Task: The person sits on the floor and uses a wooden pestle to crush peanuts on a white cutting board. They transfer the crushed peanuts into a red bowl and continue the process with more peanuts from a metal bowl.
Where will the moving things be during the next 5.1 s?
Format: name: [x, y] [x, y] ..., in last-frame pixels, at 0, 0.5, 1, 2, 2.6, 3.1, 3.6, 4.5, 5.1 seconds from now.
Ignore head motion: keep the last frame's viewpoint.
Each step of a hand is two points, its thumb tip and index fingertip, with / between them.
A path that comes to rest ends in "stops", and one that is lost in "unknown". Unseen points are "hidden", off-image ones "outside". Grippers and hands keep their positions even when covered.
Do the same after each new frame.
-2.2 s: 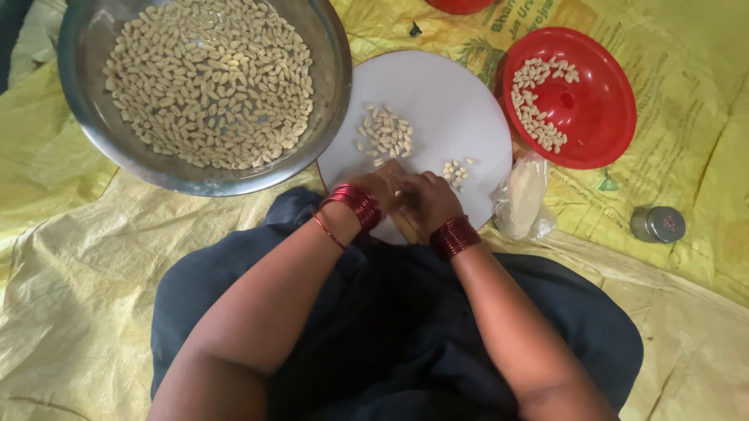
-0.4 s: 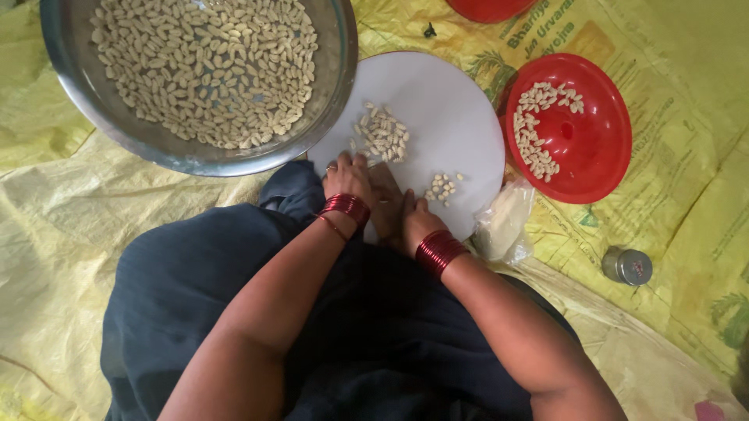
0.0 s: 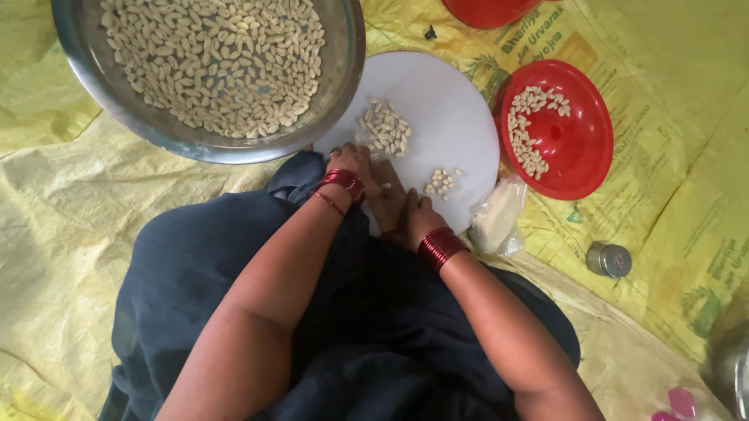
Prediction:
large handful of pale peanut-like pieces: [385, 129] [385, 129] [385, 129] [396, 126] [390, 120] [391, 117] [410, 132] [459, 129] [613, 151]
left hand: [385, 186]/[363, 159] [374, 163]/[367, 161] [390, 91]/[380, 74] [376, 147]/[372, 144] [390, 145]/[376, 121] [386, 115]/[377, 119] [404, 109]/[403, 124] [418, 93]/[418, 91] [367, 149]/[361, 134]
right hand: [385, 239]/[416, 187] [388, 242]/[420, 190] [418, 216]/[432, 191] [406, 166]/[412, 114] [397, 132]/[397, 114] [398, 118]/[391, 120] [421, 110]/[402, 124] [469, 113]/[459, 111] [619, 139]/[612, 134]

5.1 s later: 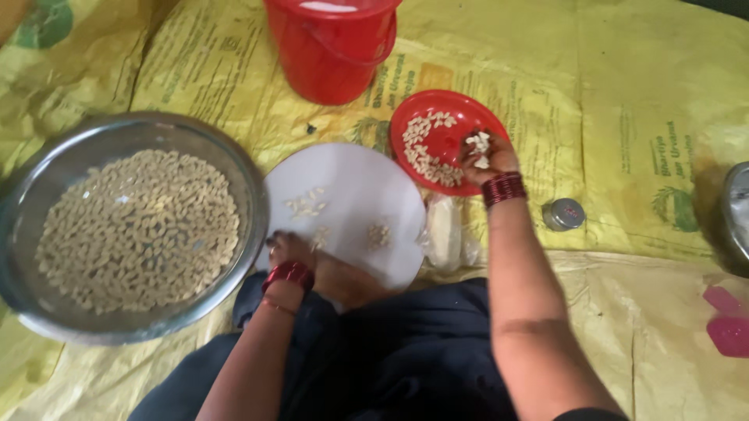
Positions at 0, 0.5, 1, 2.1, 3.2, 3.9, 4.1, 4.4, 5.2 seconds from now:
red bowl-shaped plastic lid: [449, 143] [449, 143] [449, 143] [449, 143] [443, 136] [443, 137] [434, 138] [441, 144] [441, 144]
large handful of pale peanut-like pieces: [479, 149] [481, 142] [489, 140] [488, 138] [446, 147] [446, 147] [446, 147] [446, 147] hidden
left hand: [306, 258]/[295, 248] [297, 262]/[275, 242] [299, 248]/[274, 239] [289, 253]/[269, 238] [293, 246]/[266, 233] [292, 287]/[277, 240] [292, 279]/[271, 234] [293, 285]/[272, 236] [287, 256]/[283, 253]
right hand: [485, 132]/[475, 132] [474, 156]/[470, 160] [472, 168]/[469, 165] [479, 165]/[480, 161] [485, 160]/[482, 162] [475, 188]/[475, 189] [457, 189]/[463, 195] [460, 168]/[467, 162] [446, 159]/[444, 154]

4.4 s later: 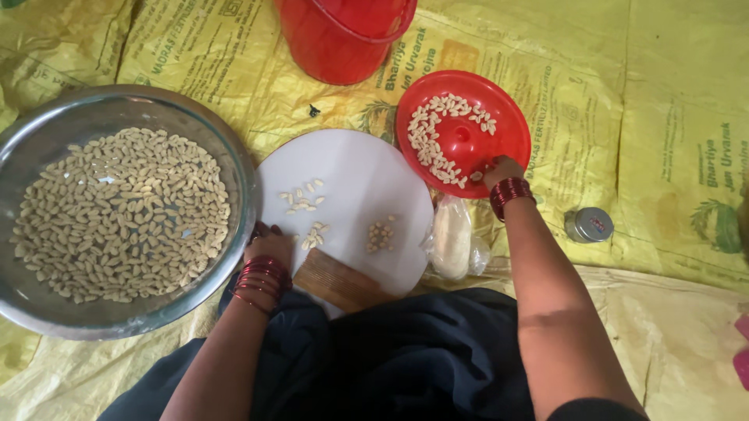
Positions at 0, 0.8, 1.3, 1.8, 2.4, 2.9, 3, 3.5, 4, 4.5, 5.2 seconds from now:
handful of pale peanut-like pieces: [302, 196] [302, 196] [302, 196] [314, 218] [311, 215] [345, 216] [370, 198] [502, 176] [487, 173] [480, 179] [470, 190]
left hand: [288, 285]/[268, 228] [284, 249]/[281, 245] [303, 242]/[299, 240] [305, 223]/[304, 214] [312, 216]/[306, 196] [332, 199]/[333, 181] [319, 205]/[323, 187] [300, 245]/[292, 222] [297, 237]/[295, 228] [298, 236]/[293, 229] [320, 247]/[308, 222]
right hand: [485, 166]/[493, 160] [469, 155]/[468, 149] [355, 227]/[342, 198] [327, 218]/[310, 202] [323, 199]/[319, 202] [349, 188]/[338, 195] [376, 172]/[367, 176] [507, 156]/[499, 156] [494, 153]/[482, 156] [434, 162]/[432, 158] [324, 242]/[316, 225]

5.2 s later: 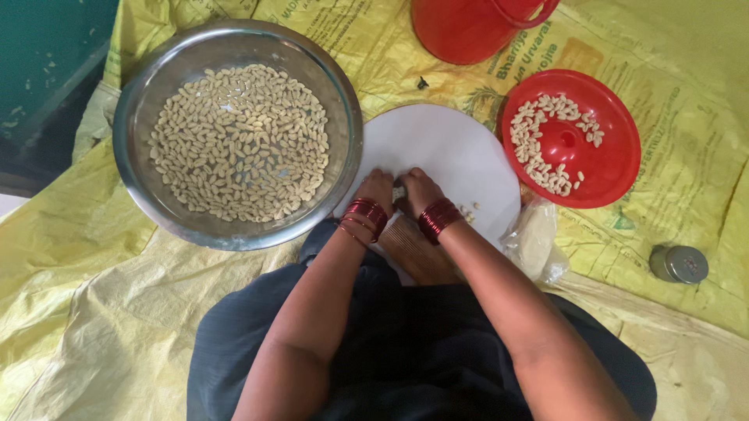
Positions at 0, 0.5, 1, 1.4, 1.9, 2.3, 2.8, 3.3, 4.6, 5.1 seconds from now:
ridged wooden board: [415, 253] [415, 253] [415, 253] [415, 253] [415, 253] [415, 253] [415, 253] [415, 253] [415, 253] [431, 235]
small handful of pale peanut-like pieces: [397, 193] [404, 188] [430, 193] [588, 147] [615, 172] [595, 169] [580, 168] [573, 175] stops
left hand: [392, 206]/[388, 179] [406, 180]/[407, 179] [433, 158]/[428, 174] [381, 209]/[381, 193] [365, 233]/[379, 173] [371, 237]/[386, 170] [372, 237]/[386, 172] [373, 237]/[388, 173] [385, 203]/[377, 195] [414, 222]/[402, 190]
right hand: [401, 200]/[397, 183] [415, 171]/[408, 175] [430, 164]/[419, 172] [593, 124]/[576, 126] [607, 161]/[603, 156] [591, 169]/[583, 166] [590, 168]/[589, 156] [580, 166]/[568, 154] [453, 224]/[455, 216] [462, 214]/[449, 206]

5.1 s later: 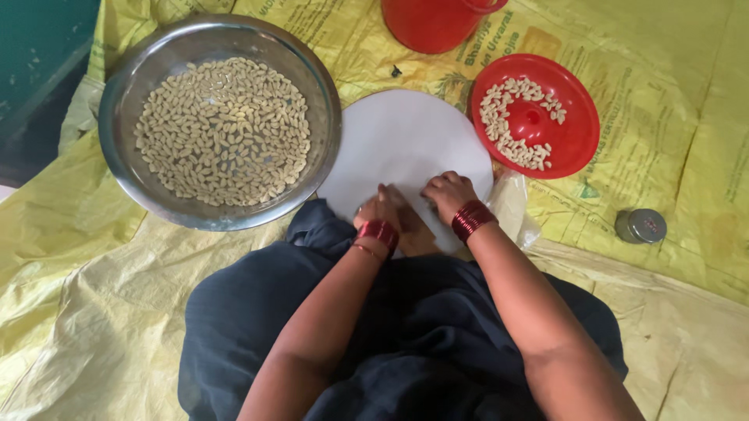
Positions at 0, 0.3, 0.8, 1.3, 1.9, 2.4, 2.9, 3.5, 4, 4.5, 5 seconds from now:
pale peanut-like piece: hidden hidden hidden hidden hidden [392, 195] [389, 178] [379, 162] stops
left hand: [391, 210]/[377, 180] [381, 201]/[375, 175] [416, 201]/[413, 196] [389, 199]/[384, 198] [395, 202]/[370, 173] [387, 190]/[369, 181] [387, 176]/[373, 182] [390, 196]/[377, 183] [390, 197]/[377, 183] [397, 213]/[378, 180] [394, 201]/[376, 183]
right hand: [436, 200]/[423, 193] [431, 203]/[427, 194] [413, 208]/[418, 200] [408, 235]/[419, 219] [403, 229]/[414, 217] [401, 236]/[413, 220] [407, 238]/[418, 224] [405, 210]/[408, 202] [400, 212]/[399, 206] [415, 218]/[421, 208] [417, 218]/[420, 211]

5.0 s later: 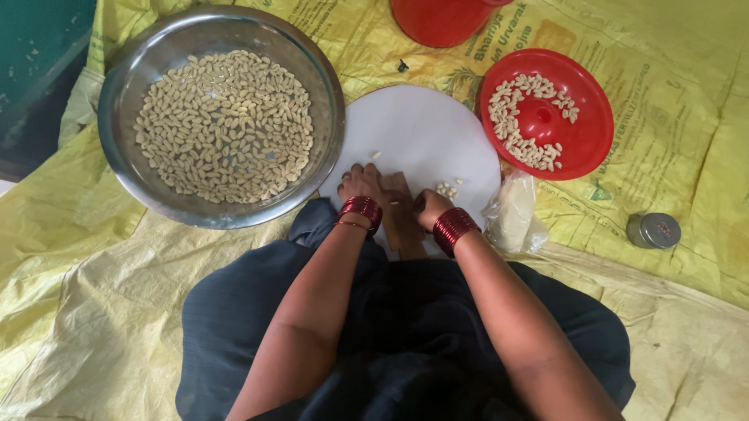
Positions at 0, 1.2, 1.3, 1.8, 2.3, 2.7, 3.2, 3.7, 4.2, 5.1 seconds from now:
pale peanut-like piece: [394, 202] [393, 213] [393, 214] [392, 207] [391, 201] [389, 197] [389, 174] [394, 165] stops
left hand: [392, 196]/[374, 177] [386, 183]/[374, 179] [390, 187]/[373, 179] [394, 213]/[372, 181] [395, 197]/[373, 181] [392, 202]/[372, 185] [380, 166]/[376, 170] [388, 166]/[383, 150] [390, 210]/[377, 175] [383, 188]/[377, 174]
right hand: [415, 213]/[418, 206] [402, 204]/[394, 189] [398, 212]/[400, 188] [405, 243]/[421, 210] [407, 243]/[422, 212] [406, 247]/[419, 214] [405, 245]/[418, 213] [404, 245]/[417, 213] [457, 186]/[453, 179] [399, 205]/[391, 191]

